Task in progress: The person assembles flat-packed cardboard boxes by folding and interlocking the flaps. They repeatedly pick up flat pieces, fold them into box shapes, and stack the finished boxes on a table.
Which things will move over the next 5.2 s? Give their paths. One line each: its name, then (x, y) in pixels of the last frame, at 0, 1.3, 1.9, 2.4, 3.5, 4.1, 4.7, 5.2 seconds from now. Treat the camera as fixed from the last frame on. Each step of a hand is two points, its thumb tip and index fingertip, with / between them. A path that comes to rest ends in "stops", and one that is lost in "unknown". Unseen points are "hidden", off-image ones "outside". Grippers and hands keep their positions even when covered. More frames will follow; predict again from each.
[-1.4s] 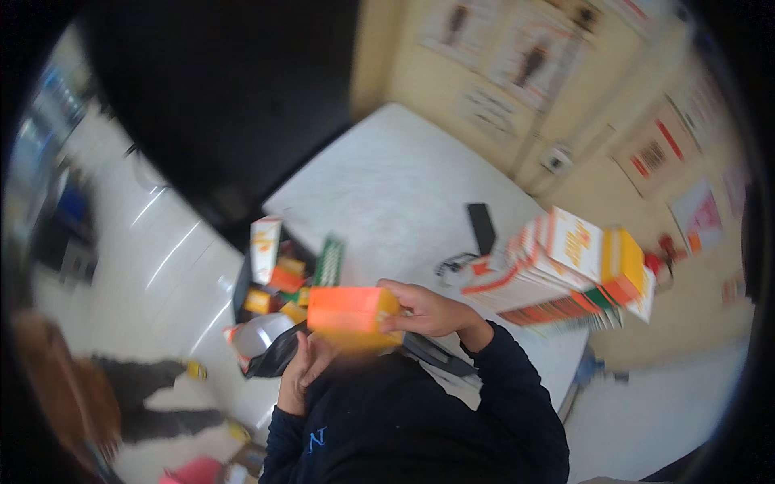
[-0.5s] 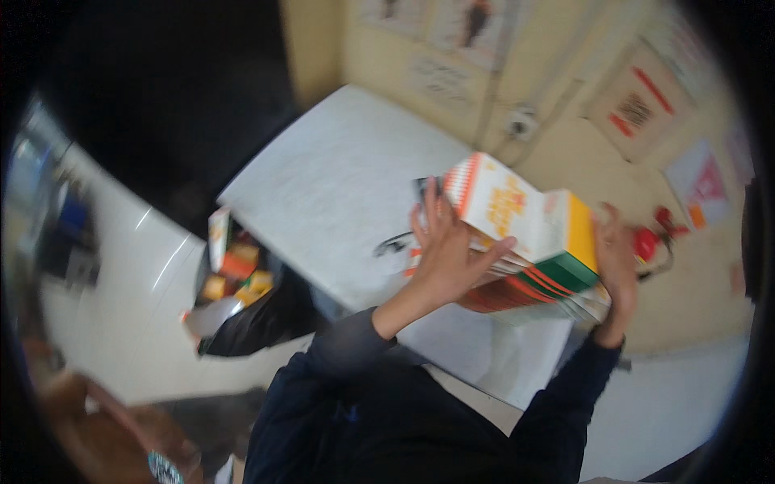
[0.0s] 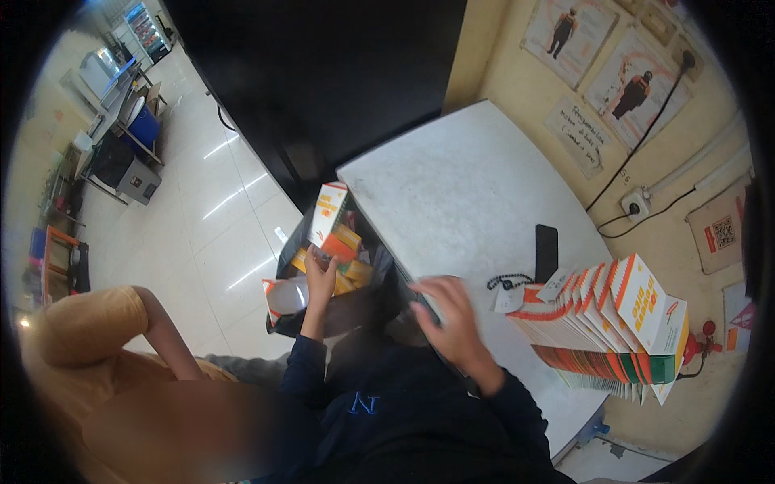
yellow, orange and white food box: (334, 230) (695, 356) (672, 337) (672, 337) (672, 337) hidden hidden hidden
yellow, orange and white food box: hidden hidden (359, 259) (343, 262) (525, 309) (658, 314) (652, 328) (652, 328)
yellow, orange and white food box: hidden hidden (357, 243) (357, 243) (357, 243) (357, 243) (357, 243) (358, 265)
left hand: (337, 256)/(314, 240) (686, 344)/(694, 295) (442, 294)/(445, 265) (316, 312)/(310, 297) (464, 244)/(471, 223) (639, 325)/(639, 282) (325, 310)/(311, 290) (336, 300)/(356, 296)
right hand: (427, 310)/(427, 291) (689, 384)/(692, 371) (596, 387)/(610, 390) (359, 284)/(357, 259) (484, 377)/(495, 402) (655, 373)/(676, 360) (377, 293)/(369, 267) (383, 299)/(376, 272)

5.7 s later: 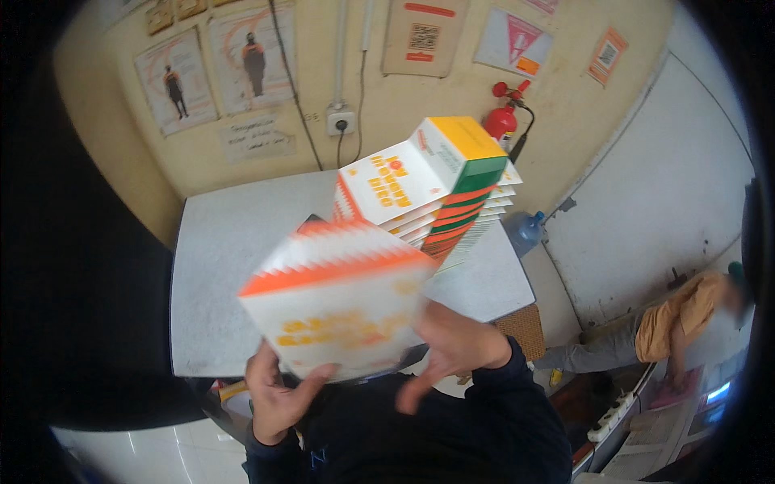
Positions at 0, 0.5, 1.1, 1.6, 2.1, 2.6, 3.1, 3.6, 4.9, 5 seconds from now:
yellow, orange and white food box: (339, 302) (512, 119) (465, 156) (458, 128) (458, 128) (458, 128) (458, 128) hidden hidden hidden
yellow, orange and white food box: hidden hidden hidden hidden hidden (227, 469) (195, 414) (444, 117) (419, 156) (419, 156)
left hand: (330, 374)/(296, 326) (494, 116)/(466, 87) (425, 127)/(414, 140) (227, 342)/(221, 324) (288, 464)/(269, 462) outside/(212, 477) (187, 442)/(177, 394) (448, 177)/(430, 150) (271, 408)/(258, 400) (260, 401)/(241, 392)
right hand: (392, 386)/(361, 307) (536, 132)/(525, 117) (488, 157)/(481, 152) (446, 267)/(451, 236) (297, 432)/(272, 424) (273, 445)/(260, 449) (273, 444)/(254, 424) (536, 58)/(518, 46) (260, 343)/(236, 321) (252, 350)/(233, 338)

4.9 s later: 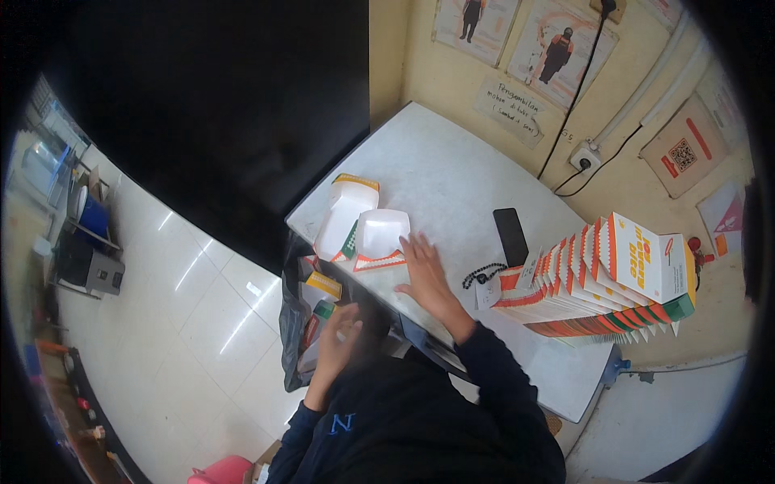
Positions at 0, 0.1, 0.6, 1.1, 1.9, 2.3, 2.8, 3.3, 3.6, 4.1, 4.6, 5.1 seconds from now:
yellow, orange and white food box: (381, 237) (364, 243) (420, 289) (710, 294) (670, 273) (672, 281) stops
yellow, orange and white food box: (344, 215) (344, 215) (344, 215) (344, 215) (344, 215) (334, 200) (380, 218) (501, 364) (603, 354) (724, 323) (716, 253) (730, 252)
left hand: (355, 323)/(351, 307) (353, 310)/(343, 289) (411, 331)/(408, 290) (689, 295)/(709, 232) (659, 242)/(644, 214) (376, 222)/(364, 196) (344, 255)/(350, 234) (405, 302)/(420, 269) (493, 309)/(495, 249) (694, 267)/(691, 198) (698, 216)/(684, 178) (715, 260)/(712, 180)
right hand: (417, 276)/(418, 243) (386, 266)/(380, 244) (428, 314)/(431, 292) (712, 320)/(722, 302) (689, 283)/(702, 274) (702, 286)/(711, 269) (447, 290)/(435, 261) (526, 406)/(578, 304) (613, 417)/(653, 335) (724, 355)/(727, 300) (730, 274)/(709, 254) (740, 269)/(725, 242)

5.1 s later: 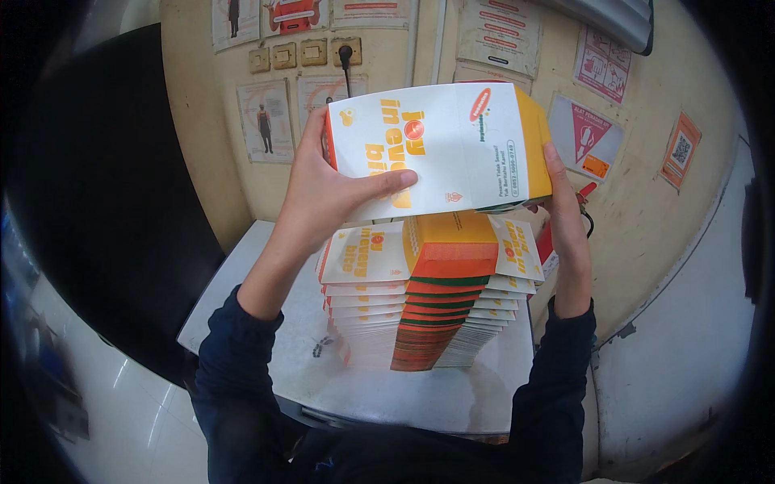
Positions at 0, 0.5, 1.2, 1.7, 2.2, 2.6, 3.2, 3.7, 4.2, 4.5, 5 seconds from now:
yellow, orange and white food box: (442, 148) (448, 160) (427, 211) (432, 237) (423, 264) (429, 268) (422, 269) (416, 269) (426, 276) (424, 277) (415, 285)
stack of nested food boxes: (424, 302) (424, 302) (424, 302) (424, 302) (422, 312) (431, 307) (437, 305) (432, 309) (432, 312) (434, 312) (423, 320)
left hand: (419, 176)/(367, 120) (430, 169)/(353, 119) (385, 198)/(342, 190) (386, 233)/(381, 206) (394, 269)/(391, 253) (384, 271)/(387, 257) (370, 269)/(369, 259) (366, 272)/(366, 263) (379, 268)/(381, 265) (379, 267)/(380, 265) (379, 277)/(382, 272)
right hand: (546, 147)/(520, 150) (538, 157)/(521, 129) (492, 182)/(492, 222) (475, 219)/(474, 181) (476, 253)/(479, 236) (467, 252)/(485, 248) (456, 245)/(480, 244) (462, 243)/(469, 260) (471, 255)/(490, 277) (471, 252)/(489, 272) (470, 275)/(464, 276)

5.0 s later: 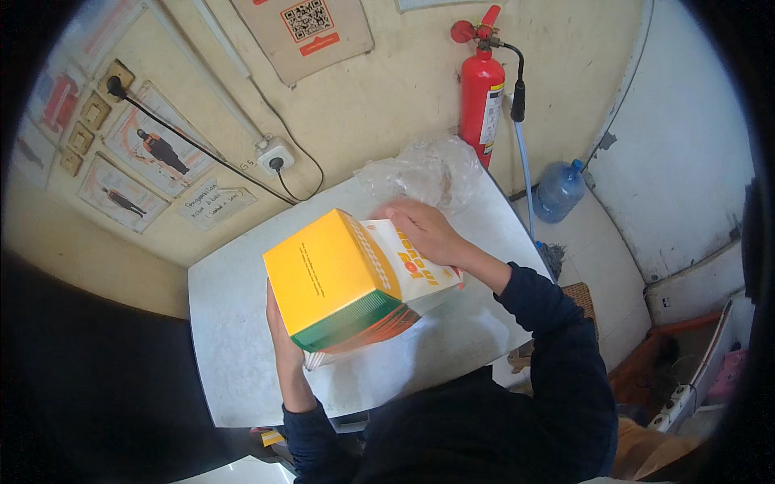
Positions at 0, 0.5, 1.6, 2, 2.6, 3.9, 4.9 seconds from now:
yellow, orange and white food box: (327, 278) (344, 283) (341, 277) (367, 269) (388, 234) (295, 320) (295, 320)
yellow, orange and white food box: hidden hidden hidden hidden hidden (299, 449) (268, 478)
left hand: (288, 290)/(293, 273) (295, 291)/(304, 274) (300, 293)/(308, 280) (299, 282)/(311, 272) (306, 262)/(322, 272) (329, 459)/(322, 454) outside
right hand: (390, 212)/(386, 214) (397, 209)/(407, 216) (367, 201)/(409, 200) (396, 199)/(388, 213) (398, 207)/(394, 208) (305, 443)/(290, 436) outside/(274, 457)

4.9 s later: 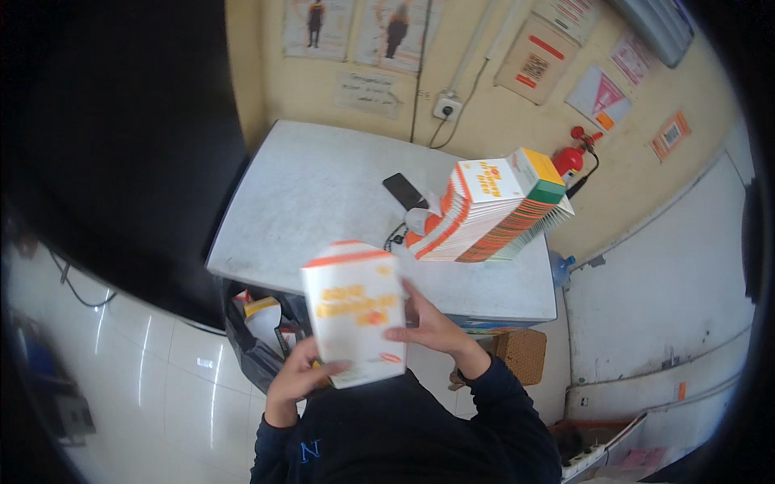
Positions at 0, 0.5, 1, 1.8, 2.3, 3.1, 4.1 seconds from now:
yellow, orange and white food box: (355, 315) (572, 166) (543, 185) hidden hidden (559, 153) hidden
yellow, orange and white food box: hidden hidden (329, 356) (322, 363) (326, 353) (521, 190) (525, 173)
yellow, orange and white food box: (262, 317) (262, 317) (262, 317) (262, 317) (262, 317) (262, 317) (278, 324)
left hand: (345, 365)/(349, 344) (553, 162)/(541, 125) (530, 162)/(511, 155) (315, 429)/(309, 427) (298, 422)/(293, 416) (518, 223)/(496, 191) (329, 346)/(309, 340)
right hand: (381, 335)/(382, 289) (594, 175)/(588, 163) (556, 206)/(556, 202) (337, 360)/(304, 350) (310, 345)/(291, 338) (582, 223)/(568, 157) (561, 162)/(571, 146)

